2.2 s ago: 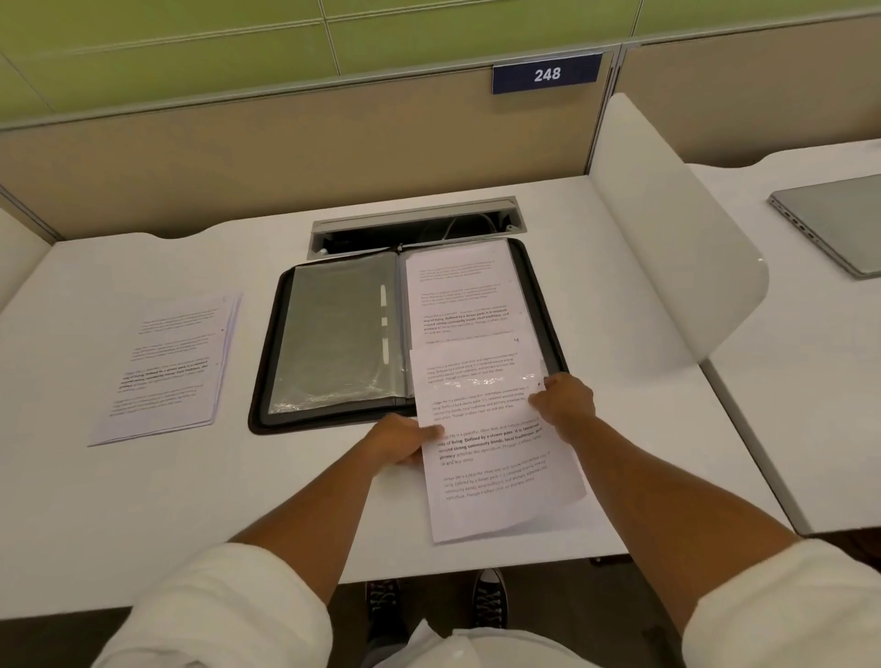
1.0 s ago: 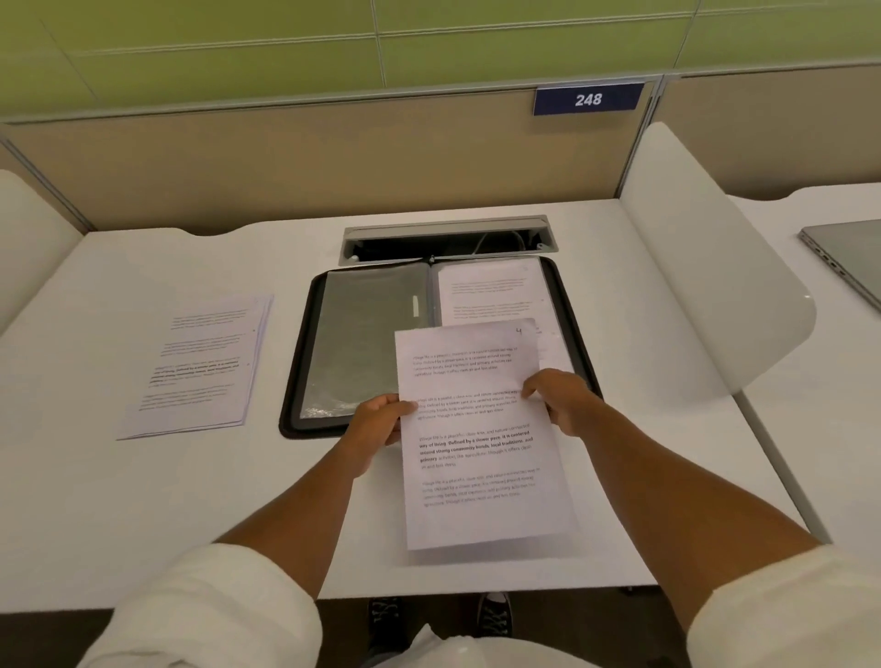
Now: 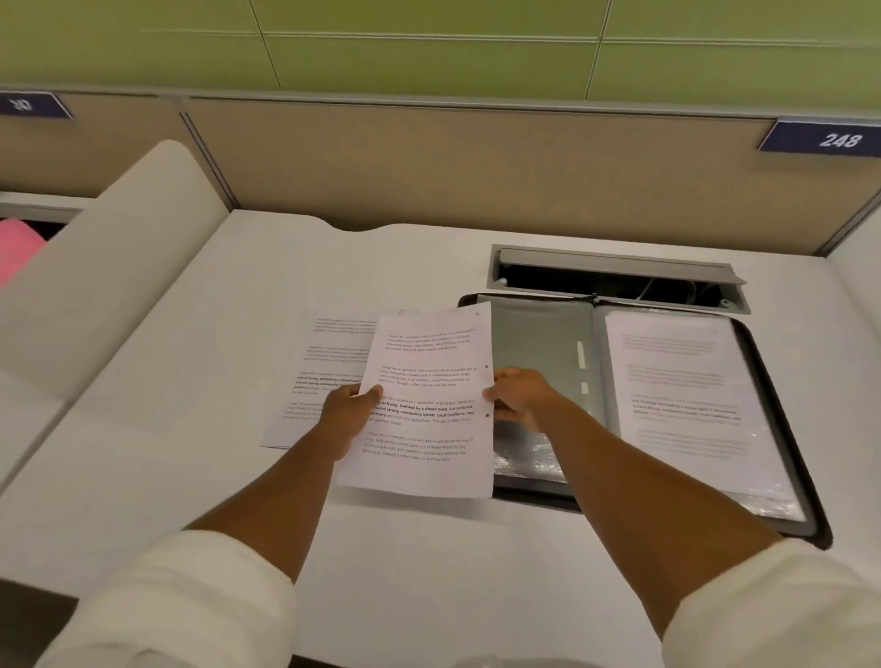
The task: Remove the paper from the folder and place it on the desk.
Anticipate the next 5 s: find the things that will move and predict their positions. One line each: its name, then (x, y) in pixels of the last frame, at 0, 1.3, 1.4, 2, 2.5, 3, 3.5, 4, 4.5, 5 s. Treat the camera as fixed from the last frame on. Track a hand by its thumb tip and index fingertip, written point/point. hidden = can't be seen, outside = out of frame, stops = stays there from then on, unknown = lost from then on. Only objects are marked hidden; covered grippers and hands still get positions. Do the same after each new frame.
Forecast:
printed paper sheet: (424, 397) (345, 379) stops
clear plastic sleeve: (687, 406) (687, 406) (687, 406) (687, 406) (685, 403) (608, 384) (530, 387) stops
left hand: (379, 388)/(379, 391) (340, 360)/(335, 351) (367, 360)/(365, 351) (526, 392)/(525, 380) (587, 423)/(569, 403) (634, 497)/(624, 503) (672, 482)/(662, 423) (689, 493)/(678, 465) (664, 452)/(670, 458) (663, 458)/(655, 449)
right hand: (486, 396)/(481, 385) (441, 365)/(447, 370) (462, 368)/(465, 372) (623, 416)/(618, 412) (694, 465)/(769, 468) (643, 403)/(642, 395) (683, 429)/(680, 421) (709, 468)/(709, 451) (701, 506)/(694, 505) (677, 495)/(686, 452)

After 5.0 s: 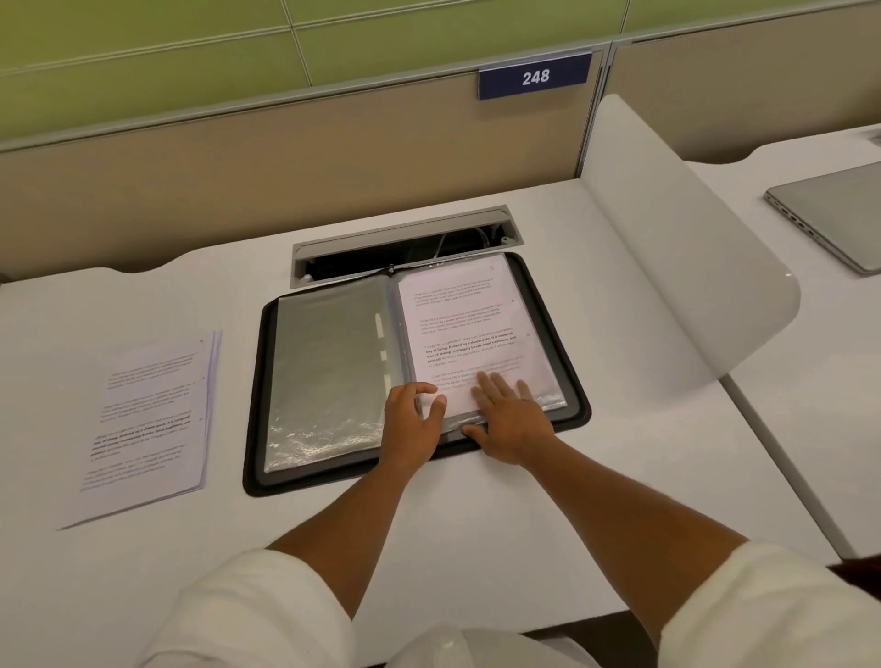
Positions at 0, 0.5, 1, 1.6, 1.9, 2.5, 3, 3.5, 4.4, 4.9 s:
printed paper sheet: (469, 337) (473, 362) (485, 388) (506, 468) (509, 489) (530, 524) (449, 437) (334, 397) (141, 418) (138, 429)
left hand: (441, 395)/(436, 389) (423, 414)/(414, 423) (431, 438)/(418, 431) (452, 513)/(446, 498) (450, 493)/(448, 495) (439, 516)/(440, 508) (400, 455)/(403, 446) (283, 426)/(287, 418) (53, 448)/(69, 451) (50, 455)/(65, 455)
right hand: (465, 423)/(474, 382) (502, 447)/(487, 426) (496, 480)/(486, 455) (542, 420)/(570, 413) (556, 452)/(565, 449) (564, 472)/(560, 461) (502, 413)/(495, 396) (388, 392)/(379, 379) (203, 393)/(201, 385) (197, 405)/(195, 395)

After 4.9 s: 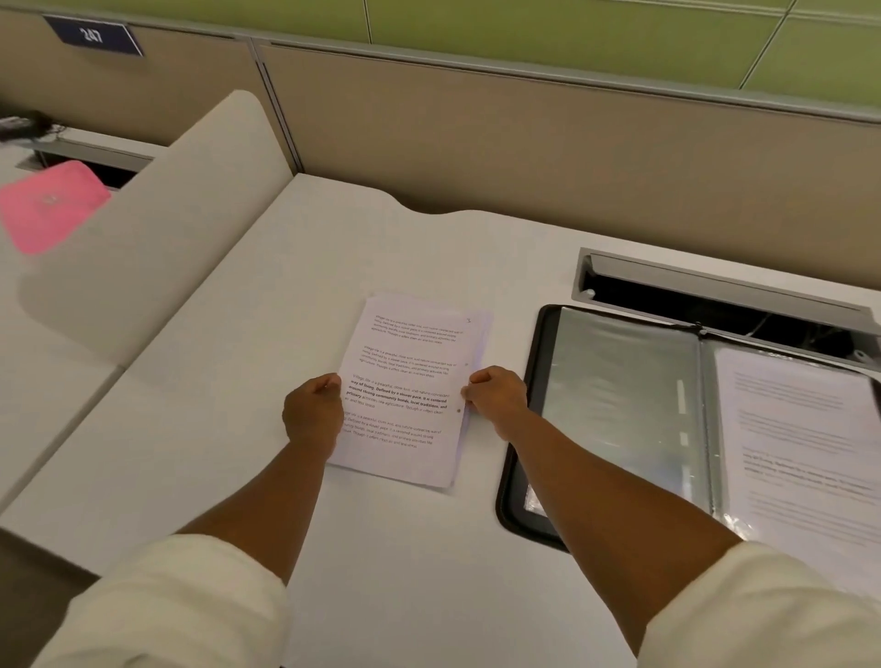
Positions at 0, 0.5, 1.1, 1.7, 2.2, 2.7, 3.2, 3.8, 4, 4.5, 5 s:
printed paper sheet: (803, 455) (803, 455) (803, 455) (803, 455) (803, 455) (803, 455) (803, 455) (803, 455) (803, 455) (809, 474) (807, 488)
clear plastic sleeve: (804, 460) (804, 460) (804, 460) (804, 474) (782, 458) (646, 394) (602, 417) stops
left hand: (332, 378)/(336, 379) (400, 378)/(402, 374) (577, 428)/(573, 419) (685, 483)/(658, 451) (690, 483)/(662, 455) (810, 456)/(801, 446) (825, 575)/(799, 541) (776, 535)/(789, 541) (782, 528)/(780, 526) (753, 525)/(752, 523) (744, 539)/(739, 542)
right hand: (466, 392)/(469, 382) (529, 406)/(531, 397) (722, 476)/(709, 457) (829, 570)/(880, 563) (825, 558)/(853, 528) (768, 491)/(748, 472) (859, 559)/(844, 540) (831, 634)/(809, 605) (814, 610)/(793, 564) (797, 598)/(815, 537) (822, 612)/(815, 576)

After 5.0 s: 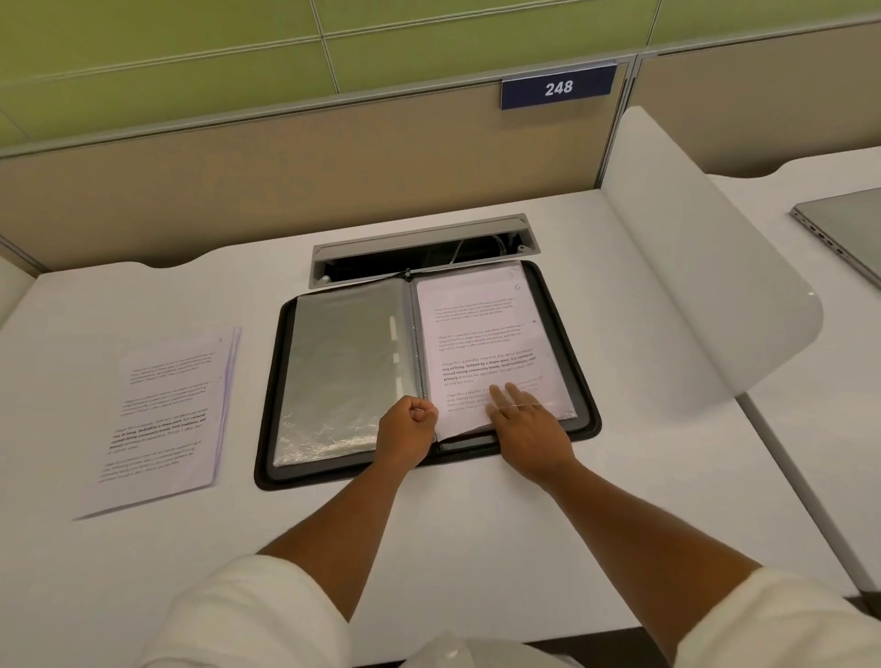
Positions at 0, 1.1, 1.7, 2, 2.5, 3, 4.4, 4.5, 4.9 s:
printed paper sheet: (487, 354) (511, 449) (532, 528) (549, 549) (512, 484) (440, 400) (164, 412) (162, 414) (160, 421)
left hand: (430, 408)/(430, 412) (469, 505)/(460, 506) (451, 477)/(449, 473) (457, 521)/(456, 512) (458, 464)/(456, 456) (395, 431)/(398, 420) (85, 438)/(103, 435) (84, 439)/(102, 438) (102, 428)/(89, 431)
right hand: (507, 434)/(496, 411) (557, 415)/(582, 416) (565, 471)/(578, 469) (564, 461)/(569, 452) (569, 427)/(563, 413) (497, 356)/(499, 348) (219, 404)/(223, 398) (217, 406)/(220, 399) (232, 406)/(236, 396)

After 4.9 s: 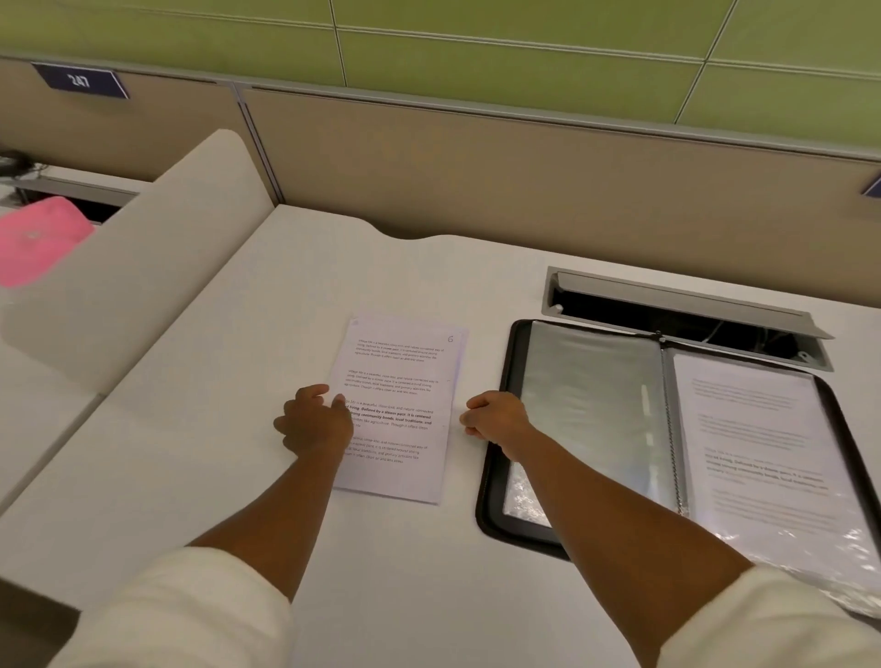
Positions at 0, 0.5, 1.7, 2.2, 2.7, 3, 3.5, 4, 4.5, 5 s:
printed paper sheet: (765, 461) (765, 461) (765, 461) (765, 461) (765, 461) (765, 461) (765, 461) (762, 474) (769, 515) (784, 560)
clear plastic sleeve: (767, 467) (767, 467) (755, 462) (622, 431) (616, 441) stops
left hand: (339, 395)/(323, 390) (474, 400)/(460, 390) (643, 468)/(621, 448) (786, 488)/(784, 476) (766, 569)/(757, 544) (731, 533)/(754, 548) (754, 539)/(748, 537) (702, 541)/(699, 538) (722, 549)/(698, 601) (739, 614)/(707, 591)
right hand: (465, 423)/(468, 412) (573, 436)/(573, 428) (776, 538)/(775, 513) (758, 502)/(743, 494) (821, 572)/(809, 558) (828, 627)/(823, 623) (775, 593)/(784, 531) (767, 577)/(768, 530) (821, 630)/(801, 610) (872, 665)/outside

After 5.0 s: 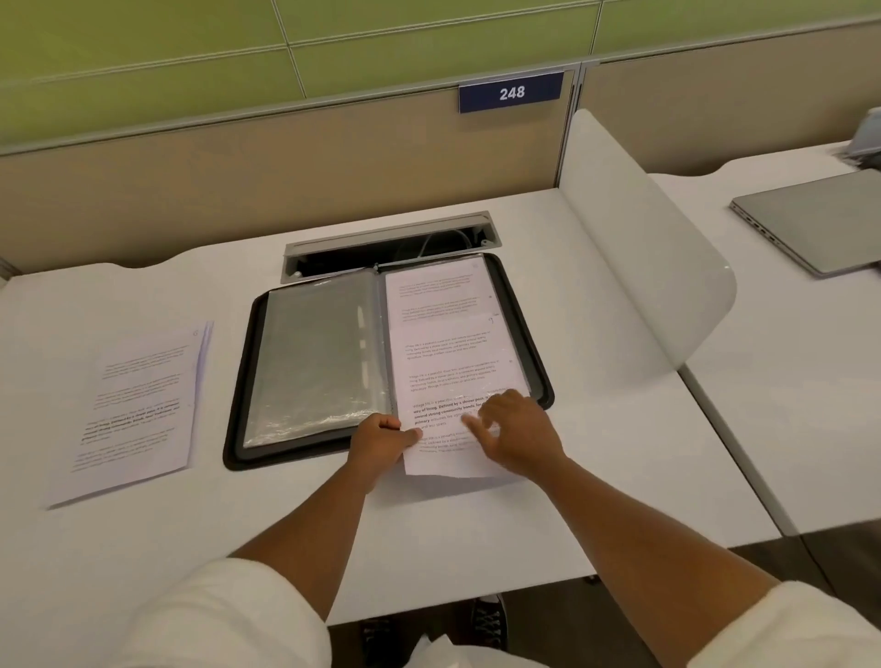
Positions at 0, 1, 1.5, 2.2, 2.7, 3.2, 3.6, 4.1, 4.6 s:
printed paper sheet: (461, 386) (491, 475) (498, 518) (372, 414) (237, 398) (146, 394) (120, 392) (112, 404) (112, 404)
left hand: (421, 434)/(401, 430) (424, 453)/(404, 437) (427, 496)/(429, 484) (333, 429)/(339, 417) (206, 416)/(214, 408) (110, 413)/(116, 412) (72, 413)/(77, 416) (76, 424)/(59, 411) (194, 383)/(192, 366)
right hand: (467, 418)/(488, 431) (517, 421)/(525, 422) (526, 441)/(526, 432) (425, 362)/(424, 355) (289, 365)/(293, 362) (213, 380)/(215, 372) (190, 375)/(196, 369) (212, 377)/(217, 372) (300, 358)/(297, 361)

